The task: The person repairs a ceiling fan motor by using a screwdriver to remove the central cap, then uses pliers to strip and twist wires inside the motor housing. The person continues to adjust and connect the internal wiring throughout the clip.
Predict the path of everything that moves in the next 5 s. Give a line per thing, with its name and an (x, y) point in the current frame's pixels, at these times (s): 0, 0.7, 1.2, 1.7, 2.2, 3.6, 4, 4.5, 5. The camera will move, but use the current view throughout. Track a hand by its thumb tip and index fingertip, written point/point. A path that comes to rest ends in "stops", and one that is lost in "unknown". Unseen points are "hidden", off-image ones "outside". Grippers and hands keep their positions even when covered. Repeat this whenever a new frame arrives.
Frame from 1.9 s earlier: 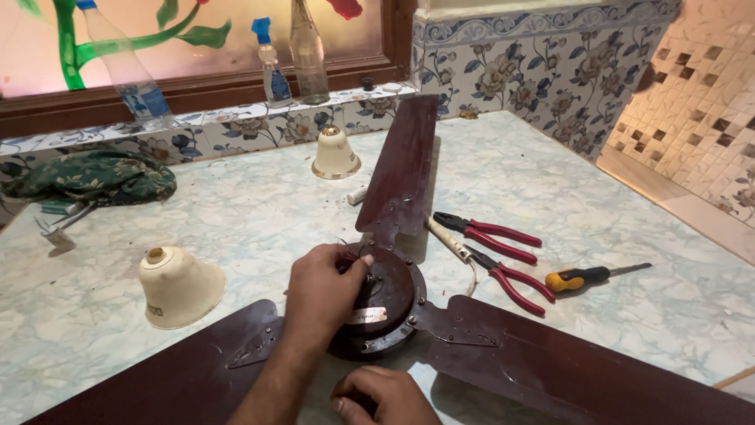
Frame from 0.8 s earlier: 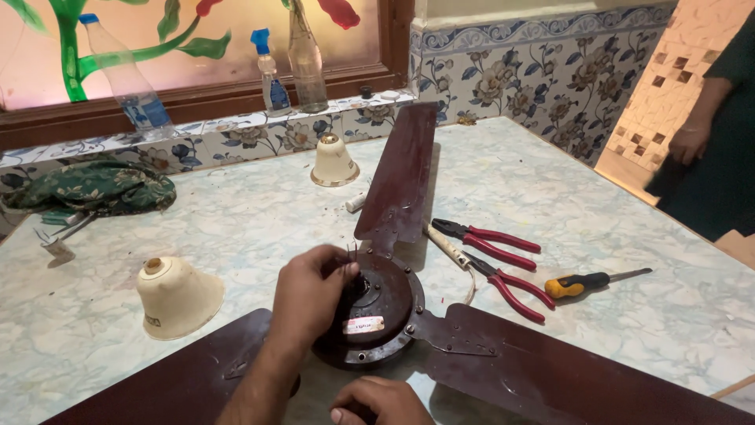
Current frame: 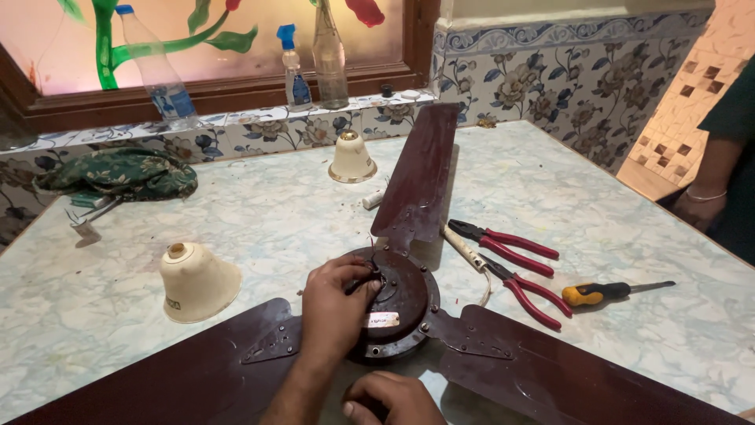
left hand: (377, 283)/(368, 273) (376, 279)/(380, 261) (375, 284)/(376, 262) (371, 284)/(373, 267) (371, 265)/(375, 259) (374, 268)/(377, 263) (370, 263)/(375, 261) (376, 270)/(378, 266) (368, 251)/(362, 254)
right hand: (350, 409)/(356, 401) (350, 405)/(357, 402) (353, 408)/(355, 403) outside (395, 266)/(387, 243) (386, 258)/(371, 241) (389, 253)/(377, 250) (386, 259)/(379, 252) (386, 261)/(377, 248)

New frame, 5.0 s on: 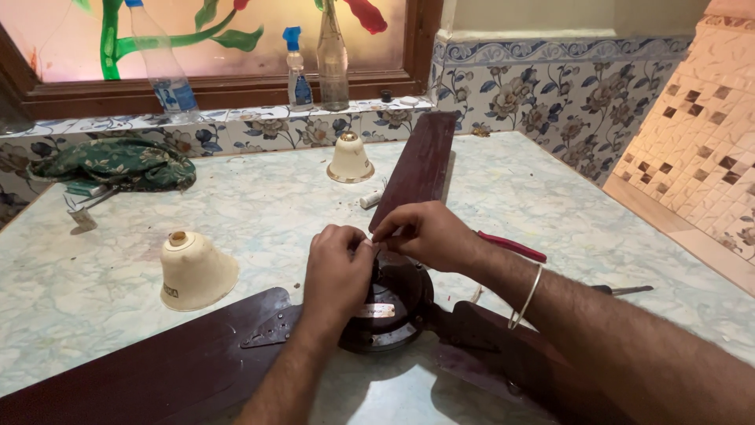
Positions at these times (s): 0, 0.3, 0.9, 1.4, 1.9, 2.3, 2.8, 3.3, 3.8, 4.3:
left hand: (368, 238)/(363, 241) (368, 235)/(371, 254) (367, 242)/(370, 238) (370, 231)/(361, 244) (359, 248)/(369, 236) (368, 230)/(360, 241) (362, 244)/(366, 238) (363, 230)/(360, 239) (375, 247)/(369, 241) (381, 252)/(372, 247)

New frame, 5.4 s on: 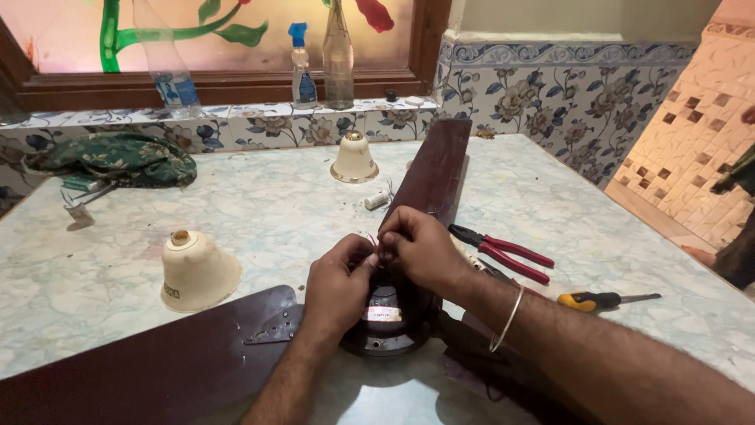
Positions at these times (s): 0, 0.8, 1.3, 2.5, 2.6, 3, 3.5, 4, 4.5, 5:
dark brown ceiling fan: (385, 305) (386, 303) (385, 304) (382, 307) (382, 308) (384, 306) (383, 305) (388, 306) (395, 298) (403, 298)
thin fan motor wires: (375, 244) (380, 250) (381, 252) (366, 259) (367, 260) (368, 255) (373, 258) (377, 254) (382, 259) (389, 260)
left hand: (376, 258)/(374, 253) (376, 255)/(374, 250) (377, 259)/(378, 244) (376, 266)/(372, 254) (375, 267)/(374, 254) (377, 263)/(371, 247) (374, 261)/(370, 250) (373, 259)/(369, 253) (379, 259)/(383, 250) (383, 260)/(391, 254)
right hand: (385, 235)/(383, 240) (385, 244)/(382, 244) (405, 274)/(396, 269) (381, 262)/(375, 253) (384, 264)/(377, 256) (384, 259)/(377, 252) (385, 257)/(379, 254) (397, 259)/(386, 256) (430, 258)/(402, 241) (461, 254)/(451, 245)

